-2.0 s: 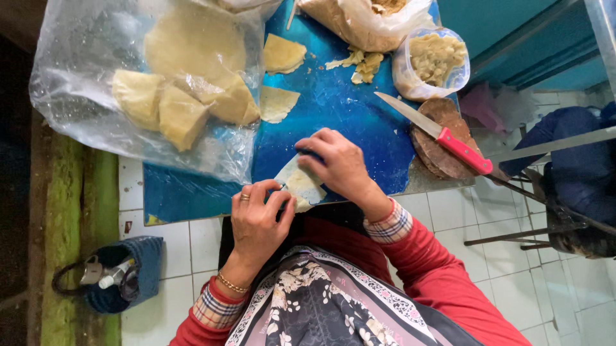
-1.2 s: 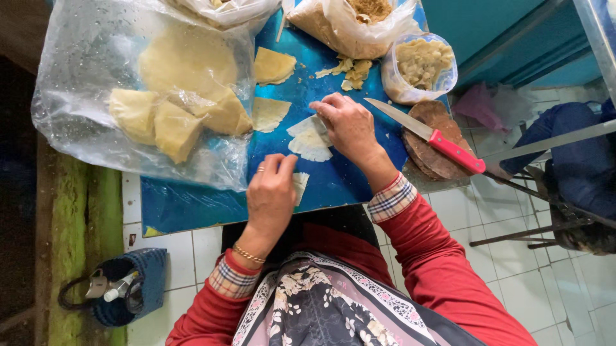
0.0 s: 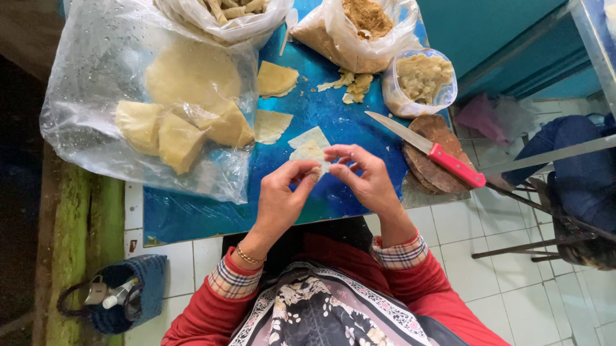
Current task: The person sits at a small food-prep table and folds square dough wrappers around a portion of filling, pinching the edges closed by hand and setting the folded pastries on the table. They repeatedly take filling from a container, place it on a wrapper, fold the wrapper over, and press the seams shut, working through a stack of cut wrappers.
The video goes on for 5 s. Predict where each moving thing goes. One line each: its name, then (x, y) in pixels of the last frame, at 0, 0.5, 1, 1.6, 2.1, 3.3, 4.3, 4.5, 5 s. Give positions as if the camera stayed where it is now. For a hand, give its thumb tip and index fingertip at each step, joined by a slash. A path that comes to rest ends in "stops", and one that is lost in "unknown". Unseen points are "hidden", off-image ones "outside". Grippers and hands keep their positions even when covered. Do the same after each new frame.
thin pale dough wrapper: (321, 168) (311, 164) stops
small plastic spoon: hidden hidden hidden (372, 38) (380, 30) (340, 118) (338, 138) (382, 42) hidden
left hand: (316, 175)/(316, 164) (302, 173)/(298, 174) (301, 172)/(300, 170) (301, 175)/(300, 172) (301, 174)/(300, 166) (292, 164)/(294, 156) (296, 169)/(296, 157) (294, 168)/(293, 157) (294, 166)/(291, 155)
right hand: (331, 171)/(328, 157) (322, 178)/(327, 174) (324, 171)/(325, 166) (374, 46)/(376, 37) (387, 15)/(387, 19) (366, 108)/(359, 111) (362, 141)/(357, 132) (411, 53)/(412, 49) (383, 59)/(383, 48)

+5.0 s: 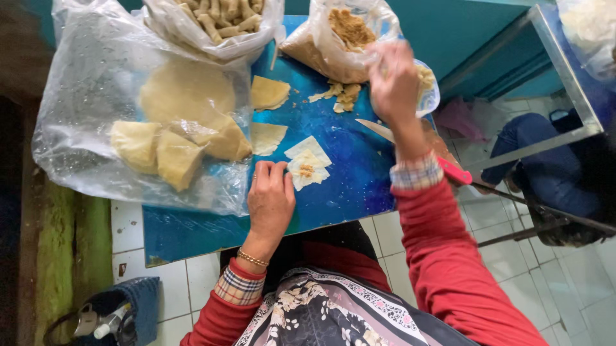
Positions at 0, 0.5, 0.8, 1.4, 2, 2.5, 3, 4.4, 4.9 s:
left hand: (288, 175)/(286, 165) (278, 163)/(275, 156) (279, 160)/(276, 157) (291, 163)/(287, 159) (293, 165)/(288, 162) (295, 178)/(298, 169) (299, 173)/(298, 172) (301, 167)/(297, 167) (298, 162)/(296, 160)
right hand: (368, 69)/(367, 58) (328, 168)/(329, 162) (360, 143)/(358, 145) (366, 143)/(365, 135) (315, 169)/(319, 165) (313, 181)/(313, 168) (306, 175)/(308, 168) (307, 162)/(309, 159) (304, 159)/(309, 157)

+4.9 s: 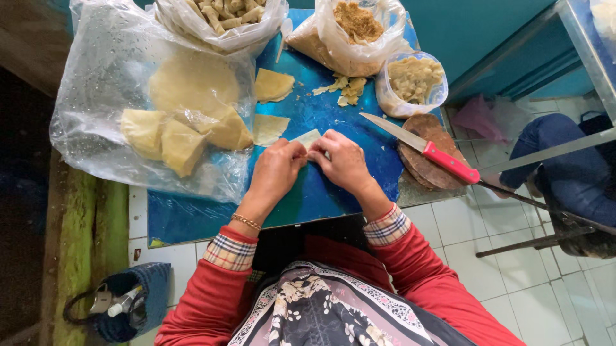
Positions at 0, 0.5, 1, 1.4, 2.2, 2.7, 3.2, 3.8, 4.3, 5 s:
thin pale dough wrapper: (309, 137) (309, 137) (309, 137) (309, 137) (309, 137) (309, 137) (309, 137) (314, 146) (316, 166) (314, 171)
thin pale dough wrapper: (308, 152) (306, 147) (312, 144) (308, 142) (320, 135) (334, 122) hidden hidden hidden hidden
left hand: (304, 156)/(302, 154) (301, 143)/(297, 139) (304, 143)/(303, 144) (304, 150)/(298, 137) (306, 165)/(299, 159) (311, 174)/(312, 162) (313, 186)/(316, 163) (305, 174)/(304, 155) (296, 196)/(298, 180) (301, 196)/(299, 188)
right hand: (310, 153)/(315, 151) (309, 154)/(315, 151) (314, 147)/(316, 143) (315, 142)/(316, 140) (320, 141)/(321, 133) (335, 124)/(336, 121) outside (331, 160)/(334, 155) (355, 151)/(352, 140) (332, 92)/(331, 94)

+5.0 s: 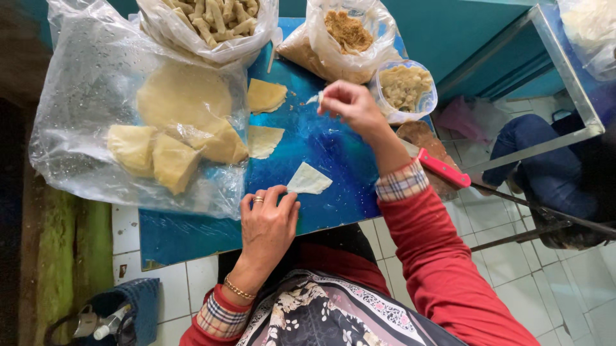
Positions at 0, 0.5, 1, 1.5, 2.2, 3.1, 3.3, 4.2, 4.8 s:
narrow dough scrap: (314, 99) (304, 119) stops
left hand: (297, 205)/(293, 197) (293, 199)/(288, 194) (298, 204)/(305, 185) (301, 201)/(301, 187) (298, 200)/(300, 188) (296, 193)/(297, 187) (295, 201)/(299, 187) (301, 191)/(297, 190) (299, 192)/(300, 188)
right hand: (323, 100)/(322, 101) (320, 181)/(321, 175) (310, 187)/(314, 181) (314, 183)/(316, 178) (317, 180)/(324, 173) (388, 130)/(377, 116) (326, 180)/(299, 167) (356, 47)/(365, 45) (369, 35)/(364, 36)

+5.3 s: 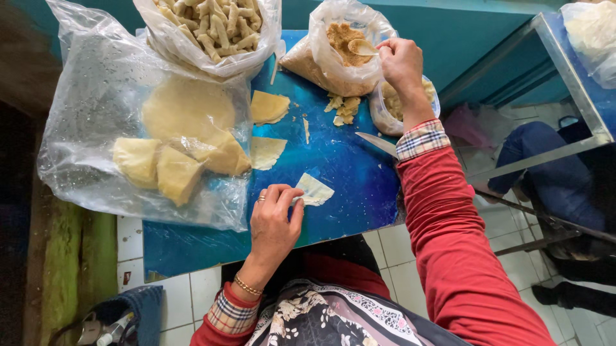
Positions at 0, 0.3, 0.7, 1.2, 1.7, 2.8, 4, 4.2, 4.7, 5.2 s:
small plastic spoon: (366, 48) (352, 89) (323, 184) (317, 190) (319, 189) (360, 48) (363, 57) stops
right hand: (384, 48)/(378, 49) (374, 90)/(367, 91) (338, 177)/(333, 173) (342, 192)/(327, 182) (347, 190)/(332, 182) (377, 41)/(373, 37) (312, 202)/(318, 190) (314, 203)/(321, 187) (323, 199)/(321, 181) (313, 198)/(313, 191)

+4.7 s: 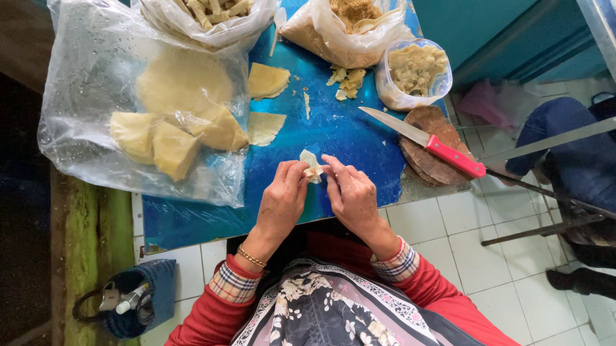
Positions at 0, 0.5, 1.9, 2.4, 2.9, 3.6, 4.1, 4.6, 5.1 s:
thin pale dough wrapper: (311, 167) (309, 164) (312, 169) (313, 168) (309, 151) hidden hidden hidden hidden
pale yellow dough wrapper: (265, 127) (265, 127) (265, 127) (265, 127) (265, 127) (266, 128) (265, 122) (308, 163) (310, 154)
left hand: (306, 177)/(306, 164) (306, 176)/(305, 164) (312, 179)/(306, 181) (310, 181)/(307, 177) (295, 166)/(298, 153) (302, 170)/(305, 157) (294, 164)/(296, 157) (304, 165)/(298, 156) (301, 174)/(304, 160)
right hand: (326, 177)/(323, 159) (315, 177)/(316, 170) (318, 177)/(323, 173) (320, 171)/(321, 166) (318, 163)/(319, 147) (280, 134)/(281, 121) (280, 130)/(283, 123) (323, 155)/(317, 160) (311, 171)/(317, 163)

